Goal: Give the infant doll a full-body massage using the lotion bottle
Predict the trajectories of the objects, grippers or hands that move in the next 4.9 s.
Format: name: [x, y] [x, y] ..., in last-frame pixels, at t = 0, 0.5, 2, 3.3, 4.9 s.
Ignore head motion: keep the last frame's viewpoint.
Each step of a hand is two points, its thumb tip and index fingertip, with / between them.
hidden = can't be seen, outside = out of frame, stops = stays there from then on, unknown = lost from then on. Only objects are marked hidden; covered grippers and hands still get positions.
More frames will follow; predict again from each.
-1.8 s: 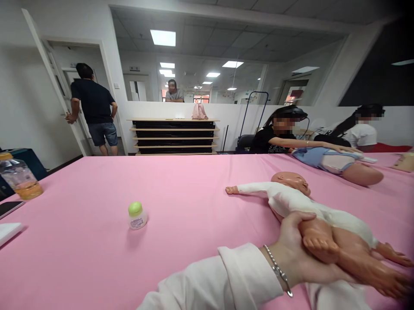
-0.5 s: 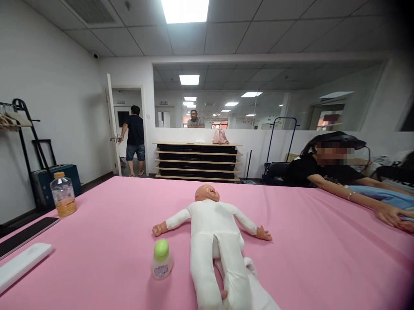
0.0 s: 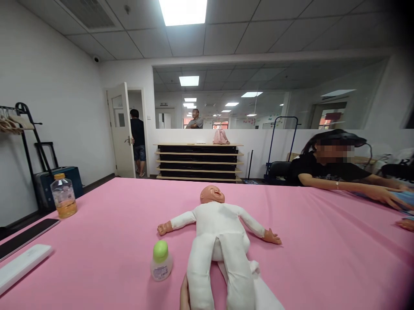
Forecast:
lotion bottle with green cap: [161, 261] [161, 261] [161, 261] [161, 261] [211, 250]

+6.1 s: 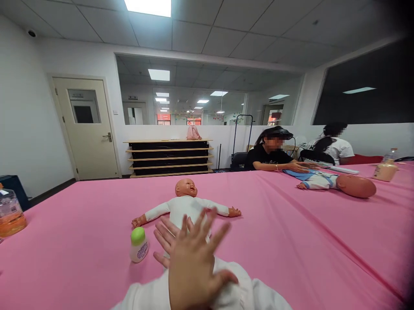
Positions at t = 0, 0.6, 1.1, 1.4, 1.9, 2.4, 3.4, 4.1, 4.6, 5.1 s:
left hand: [241, 287]/[227, 226] [211, 226]/[206, 201] [183, 180]/[175, 177] [180, 183]/[174, 180] [176, 183]/[177, 180] [178, 183]/[177, 180] [181, 183]/[178, 180] [181, 184]/[178, 179] stops

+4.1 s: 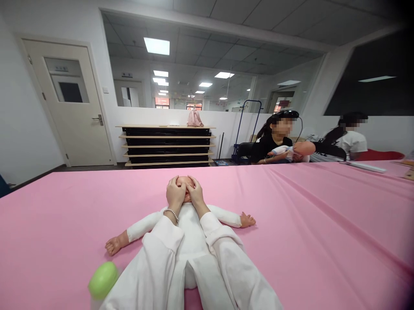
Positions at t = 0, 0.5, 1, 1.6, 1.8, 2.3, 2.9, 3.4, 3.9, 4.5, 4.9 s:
left hand: [182, 183]/[178, 176] [180, 183]/[178, 176] [178, 182]/[178, 176] [177, 183]/[178, 176] [181, 183]/[179, 176] [177, 183]/[179, 176] [178, 188]/[172, 181] [189, 201]/[176, 186] [181, 197]/[175, 186] [183, 197]/[175, 186] [187, 198]/[176, 186]
right hand: [187, 184]/[188, 176] [187, 184]/[188, 176] [191, 183]/[188, 177] [192, 184]/[188, 177] [187, 184]/[188, 177] [193, 183]/[188, 177] [192, 184]/[191, 182] [189, 201]/[194, 185] [192, 197]/[193, 186] stops

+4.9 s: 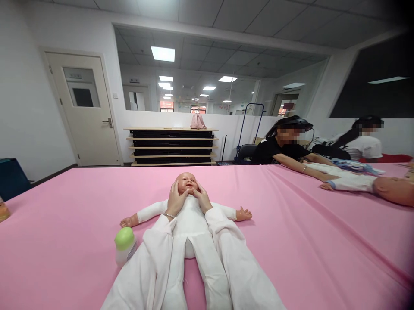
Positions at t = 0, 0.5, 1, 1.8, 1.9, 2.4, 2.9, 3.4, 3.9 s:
left hand: [188, 189]/[179, 180] [186, 189]/[179, 180] [187, 190]/[179, 180] [186, 189]/[179, 180] [189, 191]/[178, 180] [189, 191]/[179, 181] [188, 190]/[178, 180] [184, 189]/[178, 180] [170, 202]/[173, 195]
right hand: [191, 188]/[193, 179] [192, 188]/[195, 179] [190, 189]/[194, 179] [193, 187]/[194, 179] [190, 189]/[194, 179] [189, 189]/[194, 180] [188, 190]/[195, 180] [192, 188]/[194, 180] [204, 198]/[198, 190]

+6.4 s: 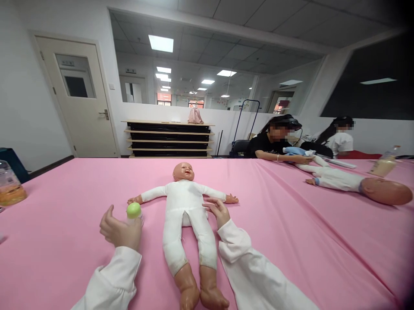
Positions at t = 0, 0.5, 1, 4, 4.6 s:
lotion bottle with green cap: [135, 217] [164, 207] [170, 218] [141, 214] [141, 214]
left hand: [136, 213]/[112, 208] [158, 213]/[160, 202] [162, 220]/[162, 209] [199, 216]/[200, 217] [196, 211]/[199, 216]
right hand: [208, 204]/[207, 201] [207, 208]/[194, 206] [200, 215]/[184, 216] unknown

